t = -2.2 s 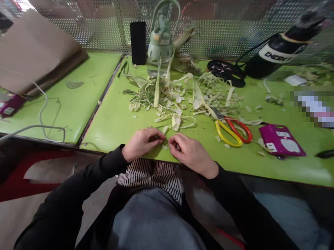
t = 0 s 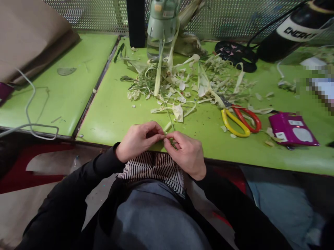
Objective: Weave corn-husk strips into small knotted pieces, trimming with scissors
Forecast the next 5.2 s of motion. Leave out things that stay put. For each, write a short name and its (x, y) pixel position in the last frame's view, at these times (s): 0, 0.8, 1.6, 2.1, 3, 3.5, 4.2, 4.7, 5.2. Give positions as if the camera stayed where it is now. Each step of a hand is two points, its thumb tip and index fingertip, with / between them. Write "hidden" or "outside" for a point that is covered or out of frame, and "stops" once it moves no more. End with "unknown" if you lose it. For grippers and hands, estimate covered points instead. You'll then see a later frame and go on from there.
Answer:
small knotted corn-husk piece: (165, 135) (164, 135) (163, 136) (164, 136) (166, 133) (169, 148) (172, 142) (181, 133) (179, 128)
left hand: (163, 136)/(161, 136) (157, 139)/(163, 136) (159, 142)/(160, 140) (160, 138)/(160, 138) (155, 140)/(161, 141) (175, 135)/(168, 139) (171, 132)/(166, 134) (180, 133)/(176, 134) (178, 131)/(171, 127)
right hand: (166, 138)/(166, 141) (165, 138)/(166, 140) (164, 138)/(164, 141) (164, 138)/(165, 142) (172, 136)/(172, 140) (198, 143)/(194, 155) (187, 136)/(187, 149) (187, 131)/(187, 137) (184, 124)/(184, 124)

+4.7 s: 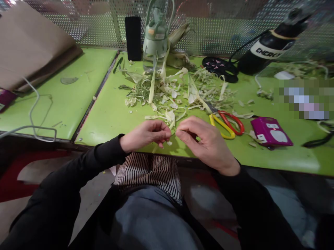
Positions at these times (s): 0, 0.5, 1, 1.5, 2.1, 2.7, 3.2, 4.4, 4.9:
small knotted corn-husk piece: (173, 134) (170, 130) (168, 131) (168, 129) (169, 133) (173, 129) (174, 127) (180, 125) (178, 126)
left hand: (172, 135)/(168, 136) (169, 132)/(164, 129) (168, 134)/(160, 130) (168, 131)/(169, 122) (170, 133)/(169, 122) (174, 135)/(170, 127) (176, 139)/(173, 136) (178, 129)/(172, 122) (174, 127)/(173, 124)
right hand: (177, 132)/(177, 138) (175, 127)/(175, 126) (172, 128)/(171, 128) (174, 128)/(173, 131) (171, 131)/(172, 133) (175, 130)/(175, 132) (176, 127)/(173, 122) (175, 136)/(179, 133) (177, 135)/(175, 134)

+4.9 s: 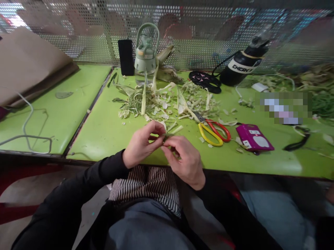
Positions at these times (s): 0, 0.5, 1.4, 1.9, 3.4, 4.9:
small knotted corn-husk piece: (166, 136) (171, 142) (165, 149) (169, 151) (172, 138) (174, 175)
left hand: (163, 138)/(162, 135) (161, 142)/(168, 140) (163, 142)/(167, 136) (169, 147)/(172, 140) (172, 131)/(166, 138) (164, 168)/(163, 174)
right hand: (166, 145)/(164, 144) (169, 140)/(169, 144) (168, 143)/(169, 145) (172, 146)/(174, 148) (182, 138)/(174, 135) (181, 170)/(187, 182)

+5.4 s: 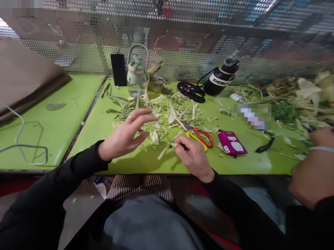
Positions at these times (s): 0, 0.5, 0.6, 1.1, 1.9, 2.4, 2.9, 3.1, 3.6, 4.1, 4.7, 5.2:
small knotted corn-husk piece: (171, 144) (165, 139) (165, 140) (160, 142) (162, 140) (159, 135) (153, 127) (152, 126) (153, 127) (154, 129) (152, 127) (150, 122)
scissors with red and yellow handles: (194, 134) (194, 134) (194, 134) (194, 134) (194, 134) (193, 134) (188, 143) (185, 141) (183, 143) (180, 144) (182, 147) (182, 151)
left hand: (147, 135)/(155, 129) (163, 145)/(163, 135) (163, 151)/(165, 136) (164, 148)/(159, 139) (164, 141)/(159, 139) (160, 132)/(155, 132) (152, 124)/(149, 125) (152, 123)/(148, 125) (155, 126)/(151, 128) (154, 126)/(152, 129) (153, 124)/(151, 127) (153, 124)/(151, 123)
right hand: (174, 146)/(178, 153) (168, 140)/(173, 146) (169, 139)/(174, 146) (164, 140)/(168, 136) (168, 137)/(167, 137) (200, 142)/(200, 135) (185, 153)/(185, 143) (185, 154)/(184, 143) unknown

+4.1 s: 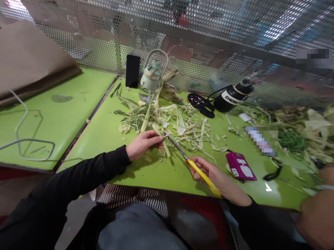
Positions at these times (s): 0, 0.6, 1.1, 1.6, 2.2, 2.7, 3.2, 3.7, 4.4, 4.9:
small knotted corn-husk piece: (163, 140) (162, 138) (162, 133) (164, 134) (161, 133) (160, 134) (161, 136) (163, 138) (157, 134) (156, 133)
scissors with red and yellow handles: (190, 162) (190, 164) (192, 170) (193, 172) (196, 174) (190, 170) (190, 170) stops
left hand: (164, 138)/(161, 140) (165, 136)/(161, 138) (165, 137)/(163, 134) (166, 138)/(165, 133) (165, 136)/(161, 132) (165, 139)/(159, 133) (164, 141)/(161, 135) (165, 142)/(161, 136) (162, 136)/(158, 130) (161, 133)/(155, 128)
right hand: (187, 173)/(188, 166) (188, 170)/(190, 169) (192, 180)/(188, 175) (201, 181)/(189, 178) (199, 182)/(187, 177) (195, 177)/(183, 176) (197, 178)/(184, 177) (188, 175)/(187, 178) (202, 182)/(182, 180) (196, 185)/(182, 179)

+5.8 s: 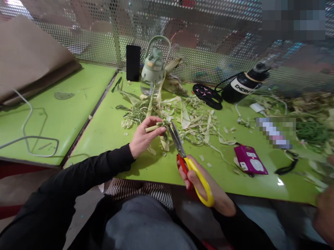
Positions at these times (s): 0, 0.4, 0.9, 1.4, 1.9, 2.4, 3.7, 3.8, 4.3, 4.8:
small knotted corn-husk piece: (159, 126) (159, 126) (160, 127) (160, 128) (161, 125) (173, 139) (170, 152) (170, 152) (169, 152) (165, 136)
scissors with red and yellow handles: (185, 158) (184, 158) (186, 161) (185, 160) (196, 158) (211, 168) (212, 179) (212, 180) (206, 179) (212, 147)
left hand: (167, 128)/(161, 122) (166, 127)/(161, 123) (166, 130)/(162, 125) (166, 130)/(162, 126) (166, 128)/(160, 124) (171, 139)/(173, 131) (174, 151)/(174, 146) (174, 152)/(174, 147) (173, 153)/(173, 147) (166, 133)/(163, 109)
right hand: (188, 170)/(179, 168) (187, 169)/(179, 168) (190, 170)/(181, 171) (187, 167)/(180, 170) (197, 164)/(187, 166) (206, 181)/(204, 161) (207, 189)/(203, 175) (207, 188)/(203, 176) (201, 186)/(203, 180) (214, 153)/(218, 145)

